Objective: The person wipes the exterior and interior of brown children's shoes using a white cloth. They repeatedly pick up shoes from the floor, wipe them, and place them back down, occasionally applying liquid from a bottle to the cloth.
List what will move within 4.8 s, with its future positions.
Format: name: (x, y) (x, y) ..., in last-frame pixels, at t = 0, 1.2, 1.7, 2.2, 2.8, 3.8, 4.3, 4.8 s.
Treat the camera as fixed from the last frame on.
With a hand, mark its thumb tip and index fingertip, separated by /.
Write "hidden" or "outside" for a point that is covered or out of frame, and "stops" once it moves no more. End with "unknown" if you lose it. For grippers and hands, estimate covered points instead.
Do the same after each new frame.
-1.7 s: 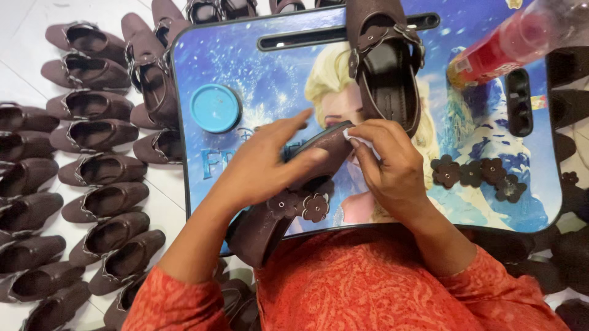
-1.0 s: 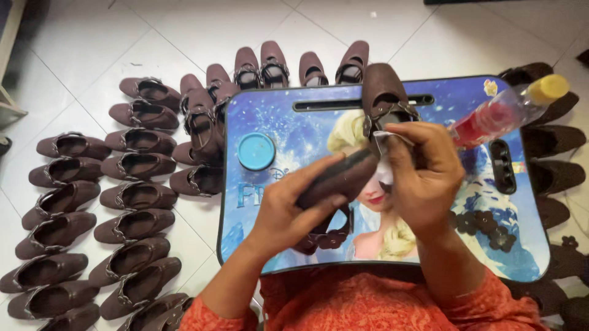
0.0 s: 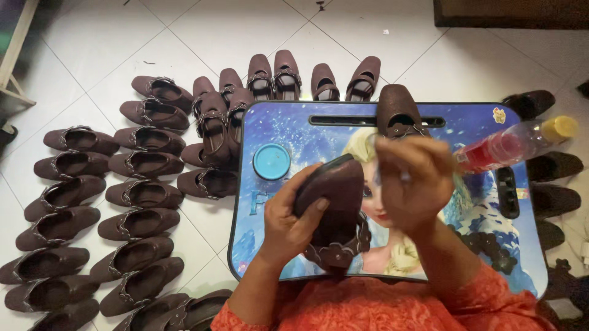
brown shoe with flower strap: (336, 213) (342, 226) (331, 210) (329, 206) (336, 203) (336, 198) (339, 197) (343, 197)
small white cloth: (379, 143) (331, 174) (368, 198) (370, 288) hidden (386, 279) (368, 272) hidden
left hand: (326, 199)/(318, 167) (307, 178)/(327, 168) (293, 168)/(311, 163) (293, 164)/(310, 163) (306, 157)/(314, 160) (308, 154)/(309, 152) (331, 223)/(324, 206) (355, 231)/(324, 206)
right hand: (377, 151)/(380, 146) (334, 171)/(332, 160) (375, 202)/(370, 194) (379, 282)/(362, 279) (400, 295)/(404, 287) (391, 282)/(388, 269) (373, 272)/(371, 264) (374, 240)/(371, 233)

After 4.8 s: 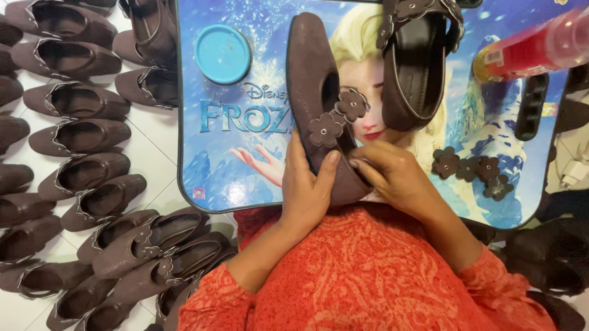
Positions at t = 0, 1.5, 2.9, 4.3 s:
brown shoe with flower strap: (324, 110) (321, 76) (334, 24) (303, 95)
brown shoe with flower strap: (416, 41) (416, 41) (416, 41) (354, 147)
small white cloth: hidden (332, 165) (409, 129) (419, 138)
left hand: (334, 153)/(299, 122) (291, 87)/(327, 76) (310, 81)/(297, 48) (264, 184)/(286, 166)
right hand: (357, 164)/(354, 156) (348, 169)/(340, 163) (417, 140)/(424, 127) (430, 140)/(427, 131)

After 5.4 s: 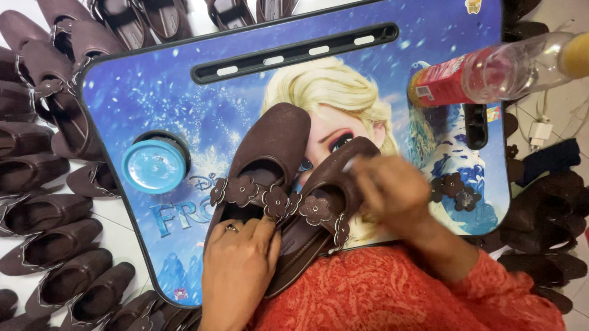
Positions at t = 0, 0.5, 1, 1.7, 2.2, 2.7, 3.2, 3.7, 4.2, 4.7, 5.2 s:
brown shoe with flower strap: (258, 179) (260, 181) (259, 180) (259, 179) (260, 180) (259, 177) (258, 181) (256, 179) (257, 187) (238, 231) (243, 241)
brown shoe with flower strap: (318, 211) (320, 208) (307, 224) (316, 215) (319, 212) (321, 210) (317, 206) (315, 205) (318, 209) (315, 220) (314, 239)
small white cloth: (351, 165) (364, 138) (294, 160) (349, 151) (362, 153) (373, 154) (390, 151) (368, 174) (367, 178) (378, 172) (360, 172)
left hand: (277, 232)/(270, 226) (279, 233)/(273, 225) (282, 232)/(277, 216) (281, 231)/(277, 217) (280, 231)/(273, 223) (295, 217)/(269, 168) (285, 214)/(275, 177) (285, 212)/(273, 173) (284, 222)/(276, 184) (271, 254)/(265, 239) (274, 280)/(260, 270)
right hand: (357, 167)/(361, 163) (364, 141)/(368, 136) (309, 165)/(307, 155) (358, 155)/(360, 148) (352, 163)/(349, 156) (381, 160)/(382, 149) (395, 144)/(396, 138) (368, 179)/(371, 173) (371, 184)/(370, 177) (380, 185)/(390, 178) (373, 151)/(377, 146)

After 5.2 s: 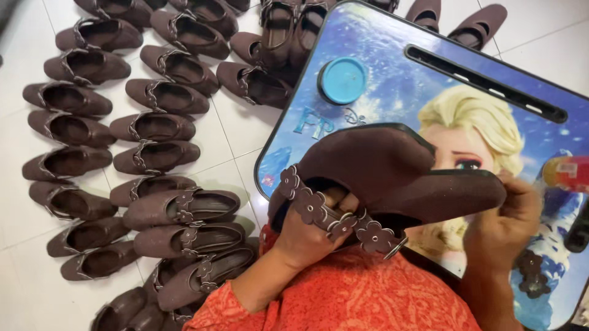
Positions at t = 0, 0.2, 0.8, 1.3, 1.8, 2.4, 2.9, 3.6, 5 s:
brown shoe with flower strap: (354, 175) (288, 164) (190, 163) (194, 144) (189, 139) (200, 138) (200, 140) (208, 145) (241, 134)
brown shoe with flower strap: (419, 207) (385, 187) (190, 139) (198, 115) (183, 108) (203, 109) (202, 112) (210, 115) (285, 97)
small white cloth: (469, 194) (459, 194) (433, 195) (428, 196) hidden hidden hidden hidden (474, 238)
left hand: (349, 222)/(355, 201) (316, 203)/(302, 188) (218, 142)/(225, 156) (229, 129)/(239, 145) (223, 122)/(205, 129) (254, 122)/(233, 133) (251, 131)/(234, 131) (248, 125)/(229, 130) (150, 186)/(148, 191)
right hand: (488, 189)/(494, 187) (450, 201)/(453, 183) (439, 196)/(442, 196) (432, 194)/(435, 193) (423, 186)/(427, 186) (410, 254)/(400, 220) (418, 234)/(405, 209) (422, 236)/(409, 211) (477, 239)/(467, 208)

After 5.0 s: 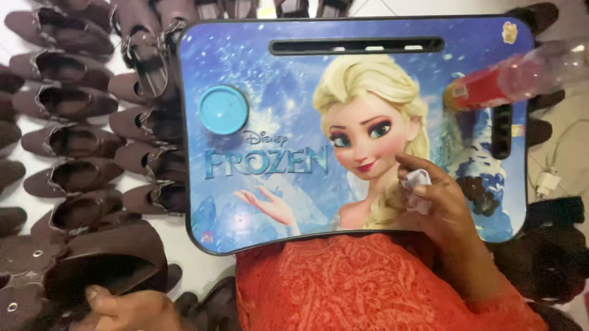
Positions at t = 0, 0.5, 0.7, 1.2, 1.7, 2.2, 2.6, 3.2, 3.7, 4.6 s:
small white cloth: (417, 187) (420, 193) (434, 189) outside outside outside (541, 136) (551, 97) (349, 166) (354, 175)
brown shoe with flower strap: (26, 308) (286, 87) (300, 83) (291, 95) (291, 97) (290, 95) (291, 96) (300, 92) stops
brown shoe with flower strap: (74, 267) (346, 127) (337, 126) (332, 130) (330, 131) (329, 133) (330, 131) (352, 129) (357, 132) (362, 129)
plastic bottle with red label and yellow cap: (515, 81) (515, 81) (515, 81) (515, 81) (512, 77) (529, 95) (498, 116) (510, 82) stops
left hand: (80, 293)/(82, 297) (298, 153)/(280, 152) (300, 136)/(279, 122) (276, 168)/(254, 144) (292, 186)/(272, 155) (294, 190)/(276, 157) (301, 194)/(273, 160) (335, 204)/(312, 181) (356, 216)/(321, 163) (352, 207)/(320, 156)
right hand: (419, 188)/(402, 160) (429, 193)/(413, 173) (432, 184)/(424, 175) outside (580, 63)/outside outside (584, 112)/(567, 105) (537, 112)/(536, 96) (371, 184)/(361, 163) (362, 166)/(362, 163)

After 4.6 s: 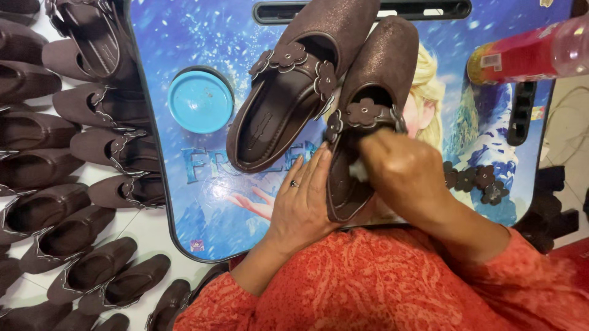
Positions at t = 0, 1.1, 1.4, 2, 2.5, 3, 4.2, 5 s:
small white cloth: (359, 170) (383, 166) (374, 171) (420, 117) (391, 133) (400, 158) (422, 150) (484, 137)
brown shoe with flower strap: (370, 118) (366, 119) (365, 119) (325, 168) (329, 169) (338, 203) (347, 160) (395, 206)
left hand: (356, 204)/(322, 153) (355, 206)/(318, 152) (356, 212)/(321, 153) (279, 232)/(271, 176) (284, 232)/(280, 180) (303, 240)/(320, 232) (310, 161)/(286, 157) (436, 192)/(465, 142)
right hand: (368, 159)/(369, 158) (382, 176)/(382, 162) (373, 188)/(371, 179) (424, 125)/(425, 118) (389, 146)/(392, 134) (409, 168)/(411, 156) (446, 136)/(443, 125) (483, 142)/(495, 123)

